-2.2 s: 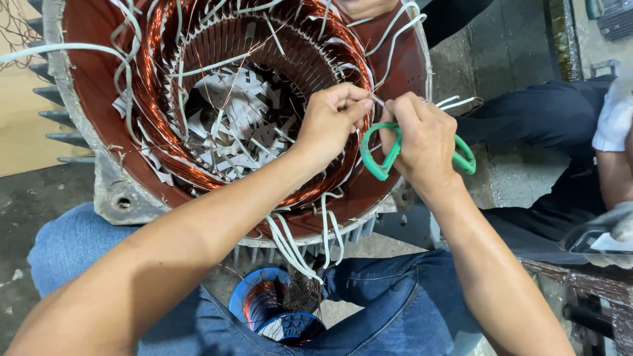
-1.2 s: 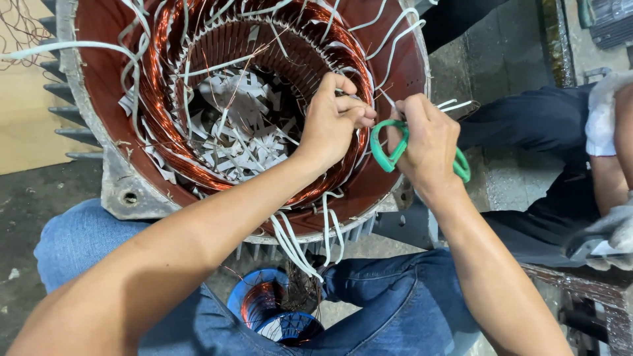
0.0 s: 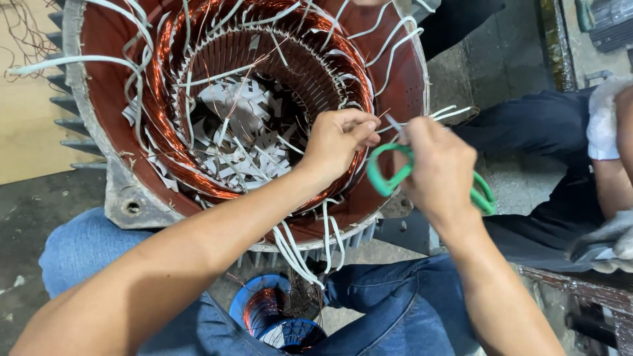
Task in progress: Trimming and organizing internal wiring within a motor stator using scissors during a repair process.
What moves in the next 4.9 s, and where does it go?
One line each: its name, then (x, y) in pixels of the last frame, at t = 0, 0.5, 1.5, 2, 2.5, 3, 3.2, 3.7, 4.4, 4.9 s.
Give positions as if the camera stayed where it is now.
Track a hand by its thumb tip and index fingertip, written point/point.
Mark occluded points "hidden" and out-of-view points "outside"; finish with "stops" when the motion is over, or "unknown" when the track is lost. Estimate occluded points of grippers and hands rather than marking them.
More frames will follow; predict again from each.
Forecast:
green-handled scissors: (415, 166) (419, 152) (406, 146) (408, 153) (471, 145) (433, 121) (420, 117) (419, 137) (425, 156) (482, 135)
left hand: (375, 123)/(381, 117) (375, 120)/(382, 117) (363, 109)/(370, 115) (369, 111)/(375, 111) (394, 152)/(370, 147) (382, 164)/(389, 120) (377, 167)/(392, 118) (379, 175)/(394, 127) (376, 172)/(385, 128) (366, 100)/(353, 107)
right hand: (404, 146)/(407, 140) (406, 134)/(409, 128) (387, 122)/(388, 131) (393, 135)/(398, 135) (418, 152)/(424, 149) (394, 149)/(396, 147) (389, 141)/(402, 138) (385, 153)/(400, 151) (386, 166)/(407, 172) (452, 104)/(454, 104)

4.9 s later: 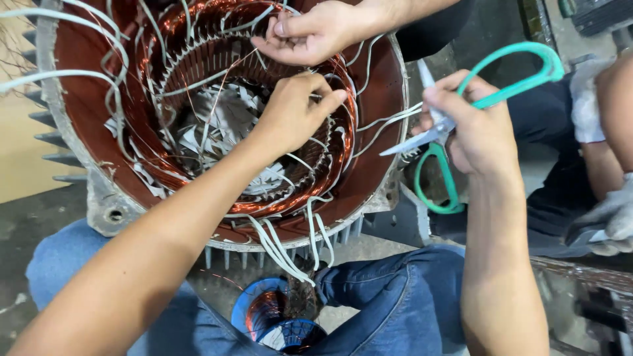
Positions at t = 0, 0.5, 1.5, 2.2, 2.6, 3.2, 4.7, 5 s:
green-handled scissors: (457, 121) (421, 135) (362, 138) (433, 110) (430, 95) (417, 91) (400, 108) (407, 104)
left hand: (343, 94)/(332, 102) (324, 76)/(329, 86) (335, 88)/(338, 90) (354, 101)/(365, 97) (358, 105)/(360, 101) (357, 105)/(364, 101) (352, 116)/(364, 106) (357, 117)/(363, 100)
right hand: (426, 92)/(429, 92) (401, 102)/(401, 105) (344, 120)/(339, 117) (442, 76)/(409, 99) (403, 88)/(399, 92) (391, 80)/(374, 89) (373, 97)/(365, 107) (380, 94)/(371, 104)

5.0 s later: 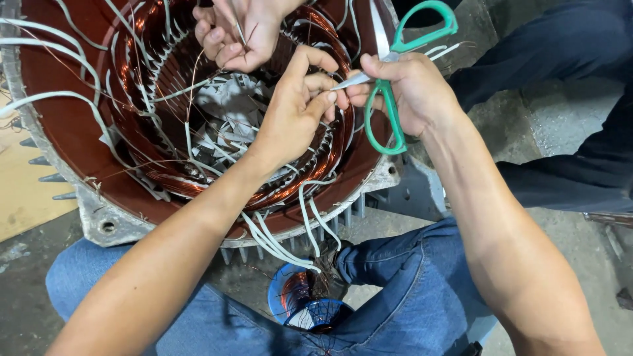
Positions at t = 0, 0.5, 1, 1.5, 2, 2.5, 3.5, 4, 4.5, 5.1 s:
green-handled scissors: (392, 67) (388, 90) (359, 106) (366, 102) (475, 85) (425, 125) (528, 96) (479, 110) (481, 109) (498, 103)
left hand: (334, 93)/(335, 72) (318, 74)/(328, 77) (323, 70)/(326, 77) (322, 72)/(326, 77) (359, 127)/(355, 129) (362, 173)/(356, 151) (281, 77)/(274, 101) (265, 164)/(260, 117) (378, 83)/(354, 92) (381, 77)/(376, 79)
right hand: (358, 61)/(351, 75) (358, 82)/(346, 100) (333, 99)/(328, 102) (343, 98)/(345, 100) (441, 99)/(439, 92) (395, 146)/(419, 138) (475, 104)/(478, 123) (441, 123)/(466, 135) (445, 123)/(464, 133) (457, 112)/(463, 129)

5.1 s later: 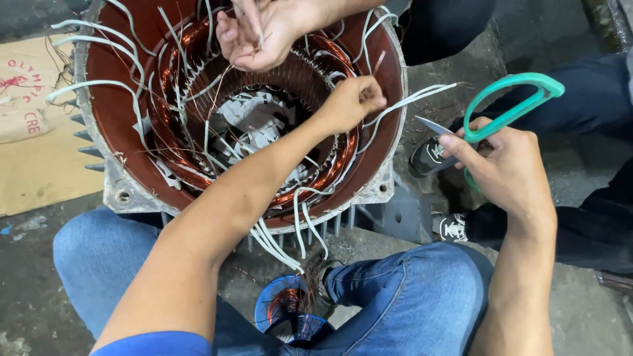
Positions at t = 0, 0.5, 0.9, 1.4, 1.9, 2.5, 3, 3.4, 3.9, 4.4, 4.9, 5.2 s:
green-handled scissors: (481, 133) (482, 131) (497, 130) (502, 129) (493, 126) (440, 117) (412, 130) (410, 128) (408, 130) (412, 131) (415, 112) (405, 107)
left hand: (384, 103)/(380, 105) (389, 77)/(374, 101) (384, 82)/(377, 97) (336, 123)/(328, 79) (355, 92)/(361, 72) (376, 94)/(380, 90) (380, 96)/(393, 86) (378, 96)/(390, 85) (378, 95)/(390, 84) (378, 96)/(388, 88) (365, 82)/(376, 83) (362, 88)/(365, 89)
right hand: (444, 136)/(449, 153) (443, 138)/(448, 153) (457, 128)/(456, 149) (473, 118)/(469, 112) (456, 109)/(460, 91) (421, 94)/(420, 84) (397, 105)/(401, 101) (391, 102)/(396, 103) (390, 105)/(397, 104) (402, 109)/(408, 109) (394, 86)/(393, 84) (379, 85)/(383, 90)

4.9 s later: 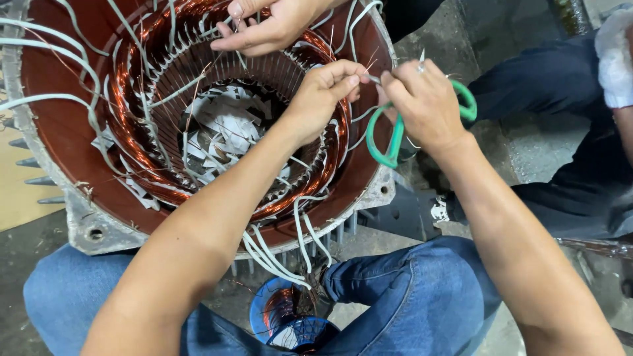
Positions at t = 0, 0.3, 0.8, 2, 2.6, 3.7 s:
green-handled scissors: (413, 109) (402, 103) (459, 74) (348, 145) (345, 146) (343, 140)
left hand: (357, 78)/(370, 78) (354, 84)/(358, 85) (359, 104)/(359, 106) (292, 76)/(300, 95) (307, 93)/(324, 103) (314, 89)/(329, 92)
right hand: (389, 82)/(389, 79) (373, 81)/(378, 86) (436, 54)/(440, 61) (334, 111)/(332, 114) (329, 115)/(327, 118) (323, 115)/(321, 107)

